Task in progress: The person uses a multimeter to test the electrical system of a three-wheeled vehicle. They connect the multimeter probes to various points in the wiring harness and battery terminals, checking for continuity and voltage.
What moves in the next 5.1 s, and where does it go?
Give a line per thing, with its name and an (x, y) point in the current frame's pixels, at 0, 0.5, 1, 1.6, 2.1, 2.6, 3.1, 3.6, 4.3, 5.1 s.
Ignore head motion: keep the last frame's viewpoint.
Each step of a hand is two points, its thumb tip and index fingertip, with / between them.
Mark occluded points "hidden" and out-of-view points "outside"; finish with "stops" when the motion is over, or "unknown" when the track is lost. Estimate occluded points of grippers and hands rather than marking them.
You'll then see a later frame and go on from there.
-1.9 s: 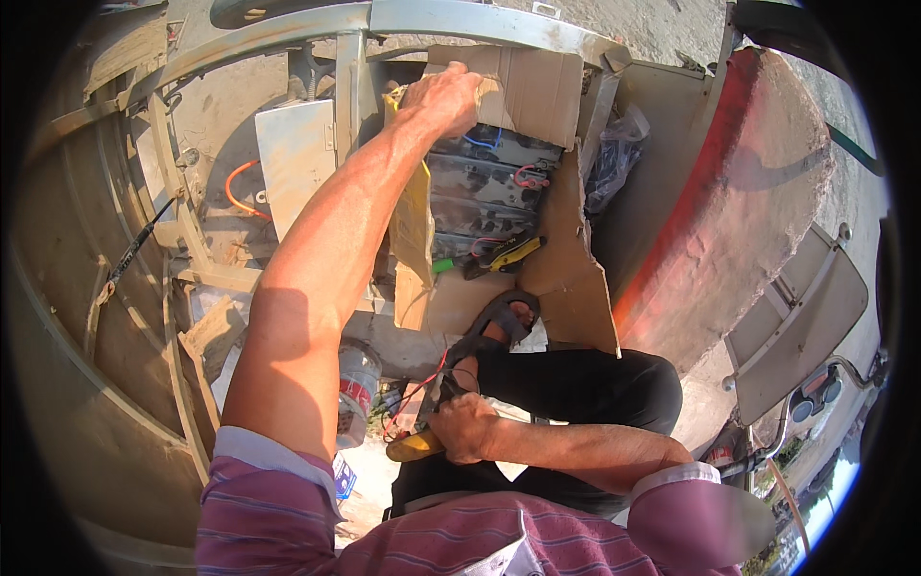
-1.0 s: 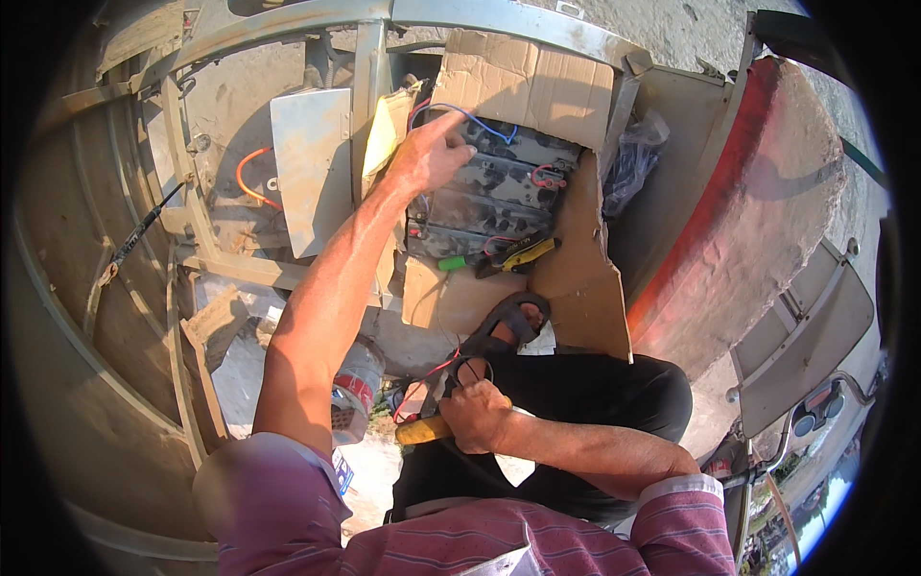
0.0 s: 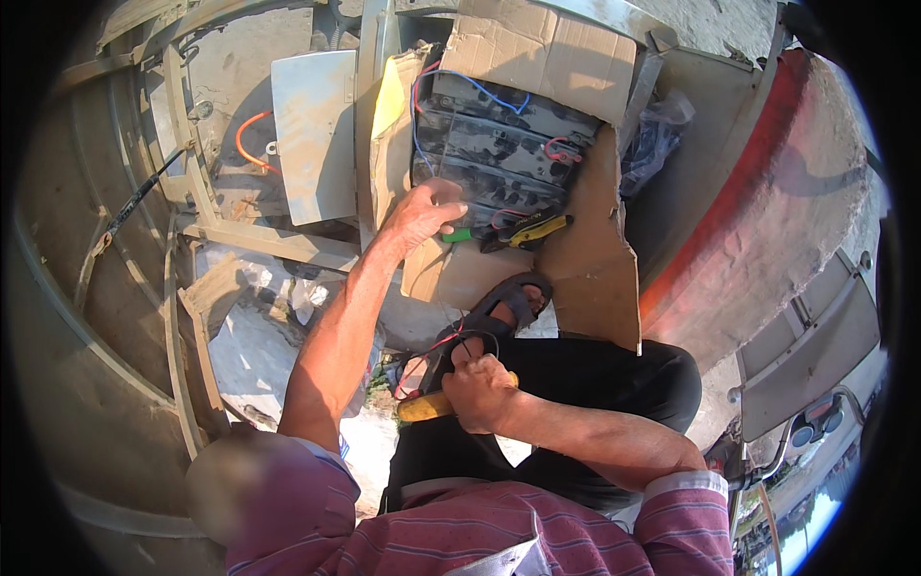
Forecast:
yellow multimeter: (443, 402) (445, 399) (446, 397) (444, 396) (439, 388) (407, 361) (465, 264) (414, 372) (400, 375) (421, 302)
yellow printed cardboard flap: (393, 144) (415, 144) (418, 145) (428, 135) (385, 116) (374, 145) (442, 149) stops
small roll of electrical tape: (452, 167) (475, 211) (484, 206) stops
left hand: (463, 206)/(458, 193) (479, 215)/(461, 185) (486, 210)/(480, 188) (557, 112)/(560, 103) (425, 145)/(430, 136) (348, 194)/(347, 178) (466, 281)/(471, 278) (455, 263)/(456, 269) (452, 257)/(443, 265) (422, 306)/(442, 285)
right hand: (473, 412)/(468, 395) (472, 411)/(469, 391) (471, 408)/(470, 390) (466, 407)/(466, 389) (467, 398)/(466, 378) (444, 389)/(421, 363) (484, 295)/(453, 273) (427, 391)/(414, 379) (416, 404)/(400, 387) (437, 343)/(425, 302)

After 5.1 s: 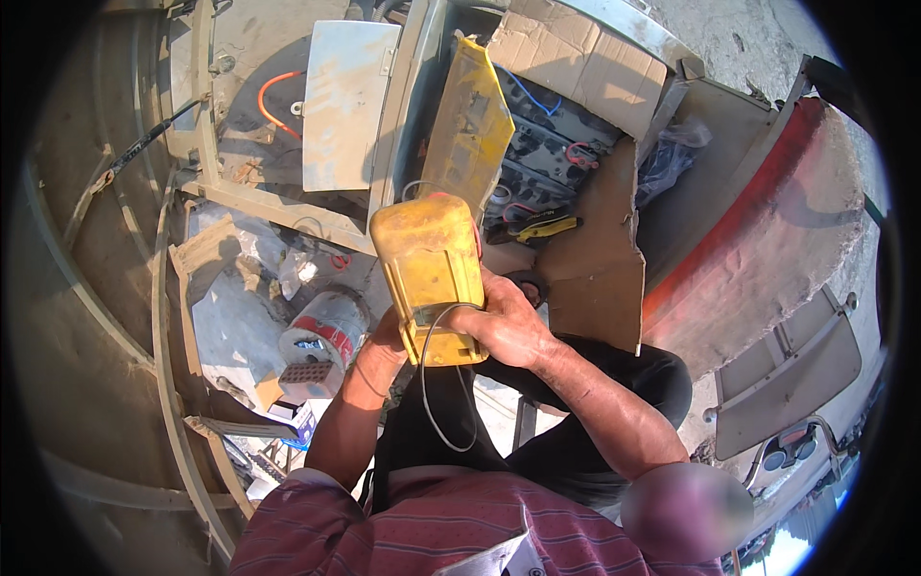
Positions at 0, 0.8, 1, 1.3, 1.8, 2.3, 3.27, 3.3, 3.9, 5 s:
yellow multimeter: (430, 281) (383, 288) (382, 283) (358, 283) (423, 283) (451, 231) (455, 221) (454, 221) (467, 209) (469, 246)
gray test probe with black lead: hidden (570, 179) (666, 165) (652, 169) (498, 290) (505, 265) (518, 215) (518, 215) hidden hidden
left hand: (429, 286)/(449, 268) (337, 284)/(352, 255) (342, 278)/(351, 258) (322, 277)/(331, 259) (442, 296)/(404, 256) (424, 341)/(422, 287) (427, 245)/(417, 268) (428, 243)/(419, 266) (445, 248)/(430, 253) (440, 252)/(424, 203)
right hand: (447, 322)/(436, 281) (523, 232)/(519, 212) (610, 189)/(610, 154) (626, 183)/(635, 139) (502, 224)/(469, 258) (507, 263)/(471, 213) (459, 295)/(480, 216) (460, 294)/(482, 215) (473, 287)/(485, 215) (506, 251)/(485, 237)

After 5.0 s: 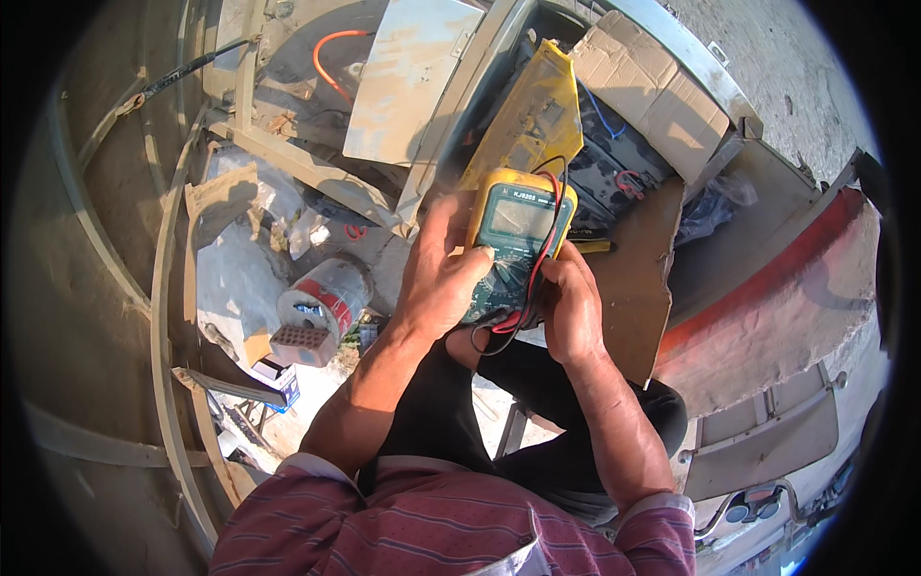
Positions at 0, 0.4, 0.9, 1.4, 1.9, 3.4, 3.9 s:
yellow multimeter: (512, 251) (513, 255) (503, 255) (502, 256) (504, 257) (416, 344) (325, 332)
gray test probe with black lead: hidden hidden hidden hidden hidden (511, 260) (420, 336)
left hand: (485, 251)/(477, 197) (490, 261)/(477, 204) (473, 255)/(471, 208) (473, 253)/(471, 206) (473, 256)/(472, 207) (390, 351)/(386, 288) (257, 310)/(313, 273)
right hand: (546, 263)/(526, 243) (542, 265)/(523, 254) (535, 269)/(518, 259) (533, 273)/(517, 260) (535, 271)/(519, 262) (484, 303)/(491, 297) (433, 392)/(425, 386)

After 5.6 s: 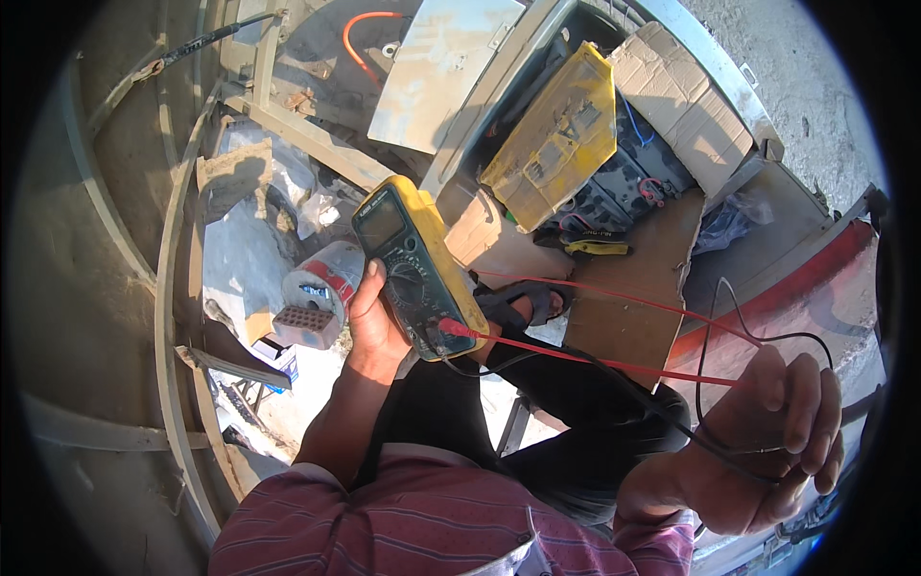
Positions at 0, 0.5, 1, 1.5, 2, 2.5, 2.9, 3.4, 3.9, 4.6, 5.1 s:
yellow multimeter: (419, 268) (455, 244) (489, 240) (485, 233) (485, 233) (488, 226) stops
red test probe with lead: hidden hidden hidden hidden hidden hidden hidden hidden hidden (608, 197) (520, 319)
gray test probe with black lead: hidden hidden (620, 205) (425, 355) (401, 409) (421, 364) (425, 363) (467, 315) (495, 301) (663, 213) (579, 242)
left hand: (365, 261)/(399, 239) (433, 236)/(431, 213) (472, 238)/(458, 223) (567, 254)/(581, 267) (554, 297)/(546, 287) (545, 271)/(550, 273) (550, 287)/(550, 278) (587, 274)/(601, 264) (584, 276)/(595, 266) (565, 220)/(572, 215) (425, 257)/(450, 276)

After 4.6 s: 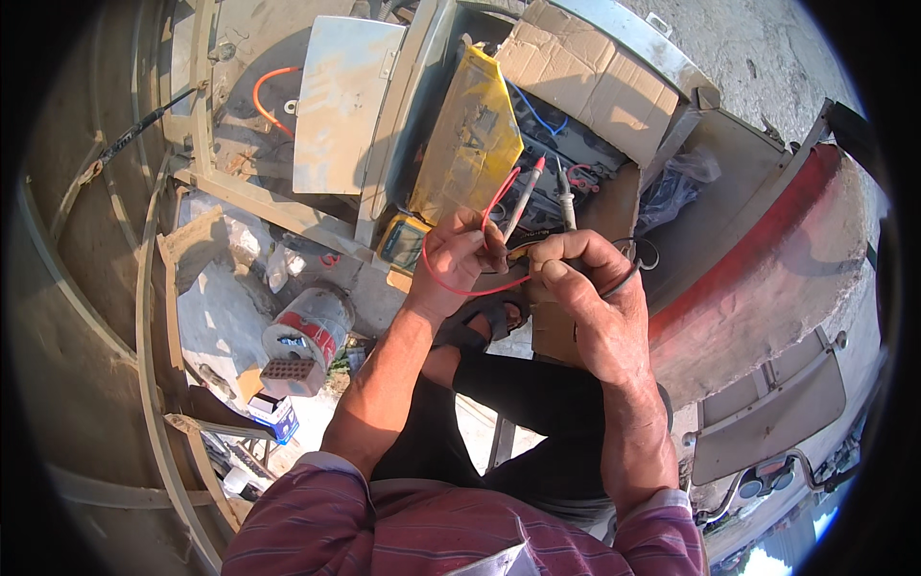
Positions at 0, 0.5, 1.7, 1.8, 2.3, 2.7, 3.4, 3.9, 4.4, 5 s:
red test probe with lead: (524, 199) (442, 346) (348, 141) (283, 94) (356, 114) (337, 162) (313, 112) (367, 116) (363, 119) (369, 124)
gray test probe with black lead: (567, 204) (490, 256) (528, 201) (530, 199) (568, 182) (559, 199) (557, 206) (554, 206) (548, 207) (542, 214)
gray metal box lid: (345, 105) (345, 105) (345, 105) (350, 95) (405, 107) (419, 123) stops
yellow terminal block with wires: hidden hidden hidden hidden (333, 107) (333, 107) (335, 105) (353, 99) stops
left hand: (483, 233)/(490, 226) (341, 303)/(367, 317) (357, 172)/(359, 154) (298, 114)/(301, 108) (362, 138)/(372, 139) (340, 182)/(336, 166) (325, 126)/(328, 121) (374, 126)/(375, 121) (370, 132)/(373, 122) (377, 133)/(376, 120)
right hand: (548, 267)/(535, 258) (485, 313)/(491, 303) (510, 261)/(506, 248) (516, 263)/(511, 245) (566, 242)/(562, 228) (571, 256)/(558, 226) (567, 246)/(561, 213) (562, 246)/(559, 214) (557, 247)/(554, 220) (549, 249)/(548, 226)

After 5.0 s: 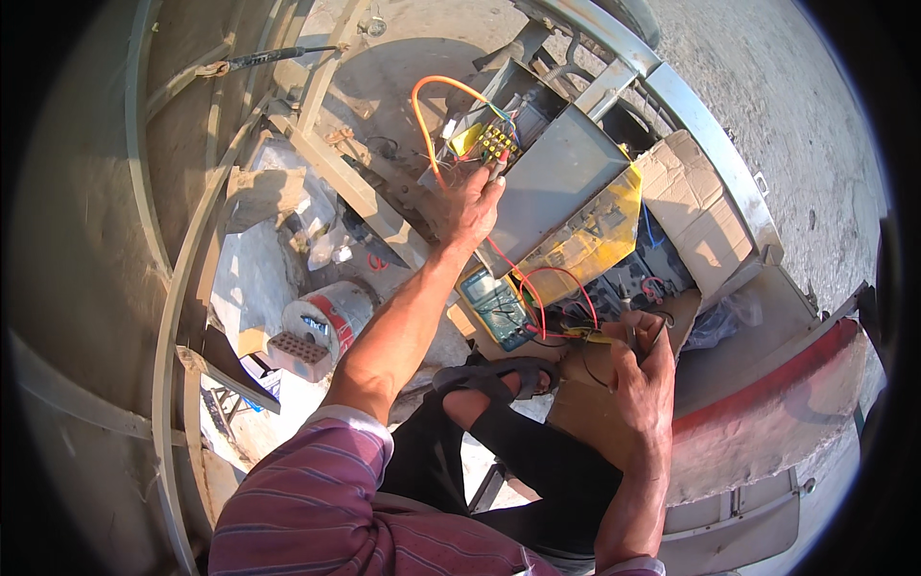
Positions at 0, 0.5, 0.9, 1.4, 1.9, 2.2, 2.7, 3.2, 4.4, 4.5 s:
red test probe with lead: (497, 167) (469, 150) (476, 150) (483, 152) (465, 153) (461, 143) (455, 148) (469, 151) (477, 155) (476, 155)
gray test probe with black lead: (626, 312) (624, 311) (624, 311) (625, 311) (677, 305) (696, 325) (689, 325) (684, 321) (672, 323) (672, 326)
left hand: (502, 180)/(502, 165) (483, 159)/(478, 148) (480, 154)/(481, 152) (485, 162)/(491, 164) (469, 153)/(469, 157) (460, 150)/(453, 136) (456, 158)/(454, 139) (470, 167)/(469, 145) (475, 167)/(482, 145) (474, 166)/(481, 144)
right hand: (621, 343)/(626, 323) (620, 344)/(622, 326) (620, 344)/(621, 325) (620, 346)/(622, 327) (672, 334)/(677, 316) (699, 344)/(704, 318) (689, 341)/(690, 318) (686, 342)/(685, 311) (668, 331)/(670, 307) (667, 330)/(669, 305)

